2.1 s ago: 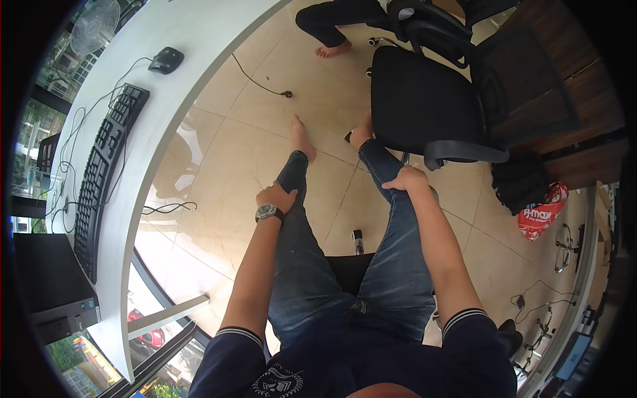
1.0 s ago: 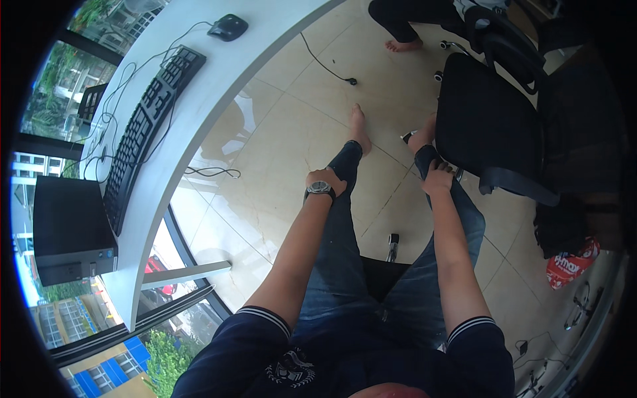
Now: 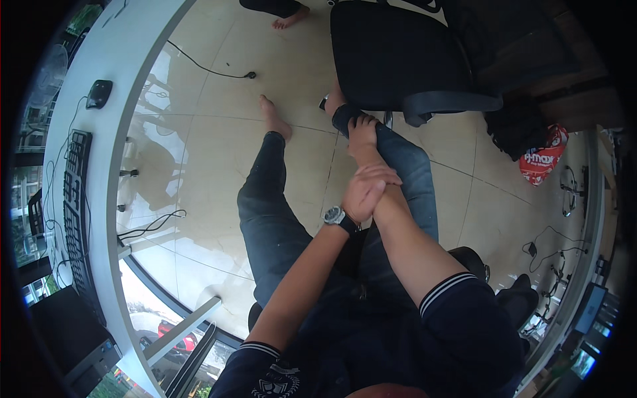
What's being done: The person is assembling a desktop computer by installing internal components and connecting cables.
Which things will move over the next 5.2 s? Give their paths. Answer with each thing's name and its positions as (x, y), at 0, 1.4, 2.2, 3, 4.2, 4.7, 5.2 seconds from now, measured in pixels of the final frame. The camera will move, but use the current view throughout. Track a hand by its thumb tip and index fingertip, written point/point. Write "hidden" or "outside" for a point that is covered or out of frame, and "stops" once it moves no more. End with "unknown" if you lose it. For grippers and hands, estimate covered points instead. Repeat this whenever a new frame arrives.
left hand: (385, 183)/(397, 180) (414, 272)/(425, 244) (423, 243)/(427, 235) (355, 197)/(346, 201) (287, 297)/(287, 297) (289, 280)/(288, 278) (274, 272)/(277, 274)
right hand: (352, 146)/(355, 118) (350, 143)/(354, 116) (350, 140)/(354, 115) (335, 208)/(337, 199) (288, 290)/(286, 283) (298, 286)/(296, 281) (271, 275)/(272, 269)

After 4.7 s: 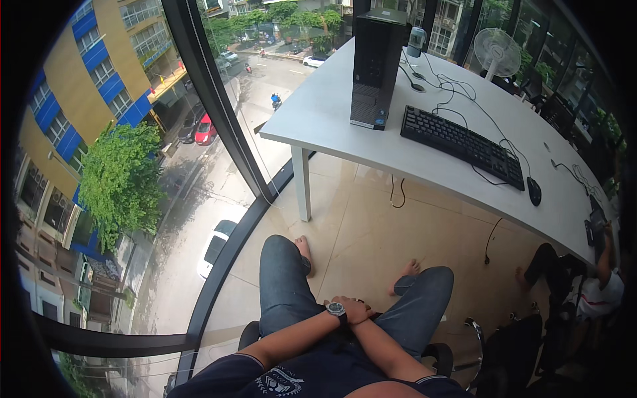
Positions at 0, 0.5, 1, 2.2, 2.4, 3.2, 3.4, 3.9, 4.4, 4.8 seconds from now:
left hand: (370, 311)/(361, 306) (364, 294)/(355, 293) (375, 296)/(368, 298) (379, 294)/(373, 295) (378, 294)/(373, 288) (378, 285)/(373, 284) (379, 285)/(374, 285) (375, 290)/(369, 286) (377, 287)/(370, 284) (377, 294)/(368, 292)
right hand: (332, 308)/(334, 306) (343, 283)/(346, 284) (348, 285)/(351, 287) (357, 287)/(359, 289) (354, 286)/(358, 288) (354, 289)/(356, 292) stops

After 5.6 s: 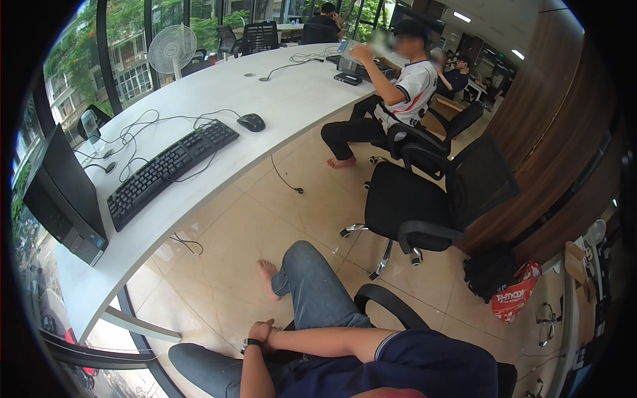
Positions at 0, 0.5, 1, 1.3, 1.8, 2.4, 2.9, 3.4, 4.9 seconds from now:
left hand: (267, 319)/(264, 326) (263, 317)/(261, 324) (272, 312)/(268, 313) (278, 314)/(262, 302) (283, 313)/(268, 304) (236, 339)/(220, 333) (212, 371)/(208, 370) stops
right hand: (257, 333)/(262, 331) (255, 333)/(257, 325) (262, 346)/(255, 332) (264, 335)/(248, 321) (254, 339)/(240, 325) (260, 330)/(256, 322) (272, 193)/(277, 211) (351, 171)/(353, 194) (247, 285)/(261, 281)

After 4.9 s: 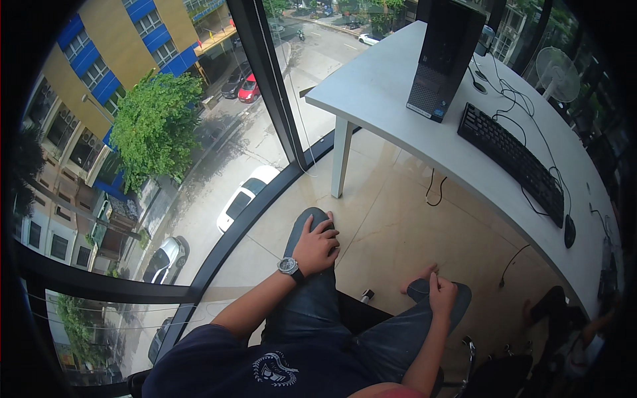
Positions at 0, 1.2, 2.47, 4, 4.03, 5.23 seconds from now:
black power cable with plug: (435, 189) (435, 189) (444, 173) (408, 165) stops
white window blind pull cord: (302, 124) (302, 124) hidden (296, 121) (290, 113) hidden
left hand: (338, 252)/(335, 248) (337, 252)/(336, 247) (443, 242)/(440, 240) (297, 117)/(305, 120) (294, 105)/(302, 109) (333, 70)/(318, 80)
right hand: (434, 275)/(438, 288) (433, 275)/(439, 287) (497, 119)/(494, 128) (540, 286)/(531, 288) (549, 291)/(539, 289) (572, 284)/(564, 282)

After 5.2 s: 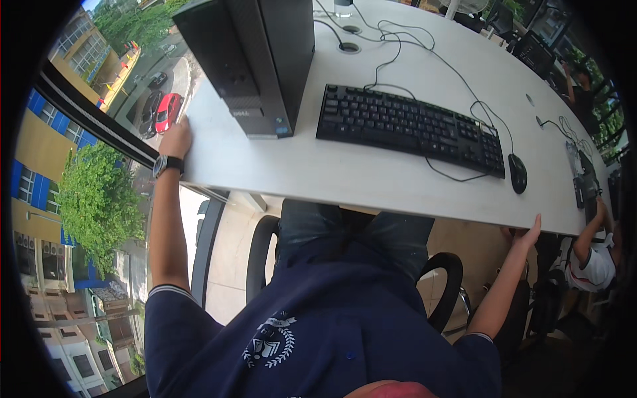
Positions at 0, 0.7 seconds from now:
left hand: (184, 116)/(180, 129) (174, 161)/(170, 156)
right hand: (540, 214)/(531, 211) (540, 228)/(529, 222)

